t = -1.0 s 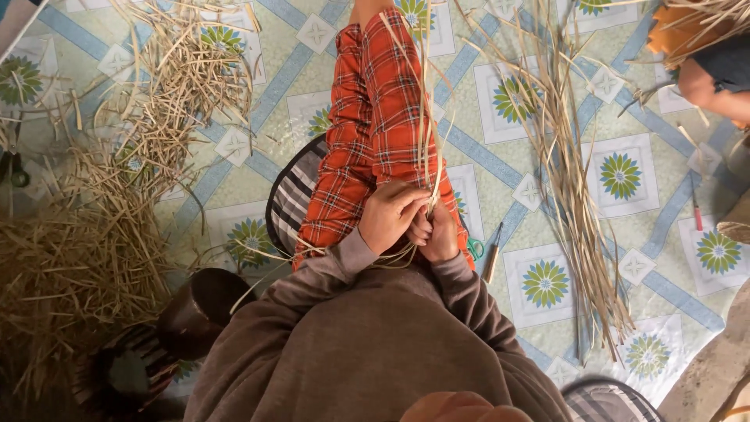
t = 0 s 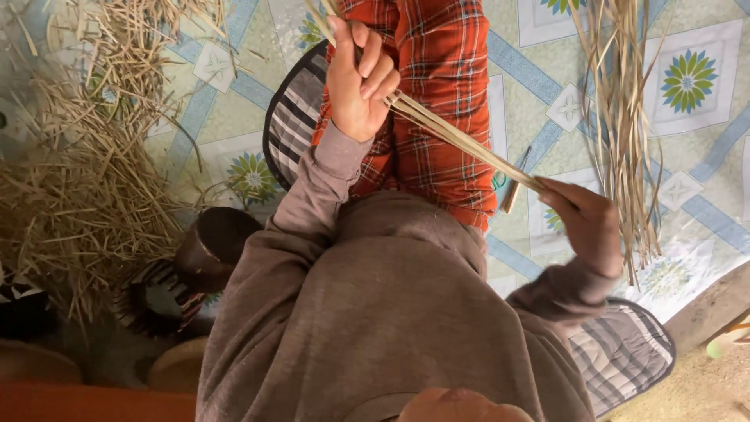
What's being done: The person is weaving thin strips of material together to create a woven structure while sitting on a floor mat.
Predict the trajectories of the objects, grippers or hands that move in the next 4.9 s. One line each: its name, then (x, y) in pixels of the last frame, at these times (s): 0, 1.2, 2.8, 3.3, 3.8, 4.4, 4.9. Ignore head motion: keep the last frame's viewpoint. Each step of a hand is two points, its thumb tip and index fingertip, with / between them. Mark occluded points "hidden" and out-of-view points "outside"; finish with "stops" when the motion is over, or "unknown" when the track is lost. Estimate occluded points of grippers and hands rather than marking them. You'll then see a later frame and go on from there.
bunch of pale weaving strips: (404, 105) (411, 120) (438, 113) (443, 115) (446, 114) (441, 120) (436, 114)
left hand: (329, 29)/(359, 44) (388, 46)/(407, 61) unknown
right hand: (542, 197)/(542, 176) (430, 146)/(423, 128) (438, 125)/(448, 126) (441, 128)/(446, 125) (450, 127)/(439, 136) (439, 144)/(452, 124) (432, 159)/(438, 133)

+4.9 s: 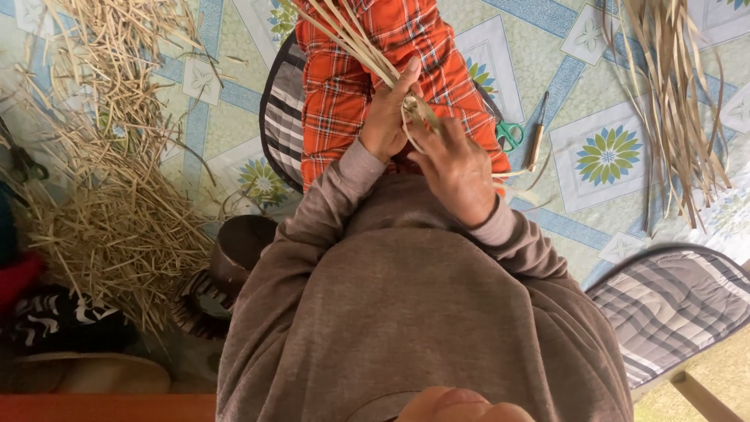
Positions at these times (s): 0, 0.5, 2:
left hand: (408, 66)/(411, 96) (410, 67)/(421, 80) (428, 112)/(428, 104)
right hand: (416, 150)/(414, 123) (438, 147)/(426, 135) (428, 121)/(423, 126)

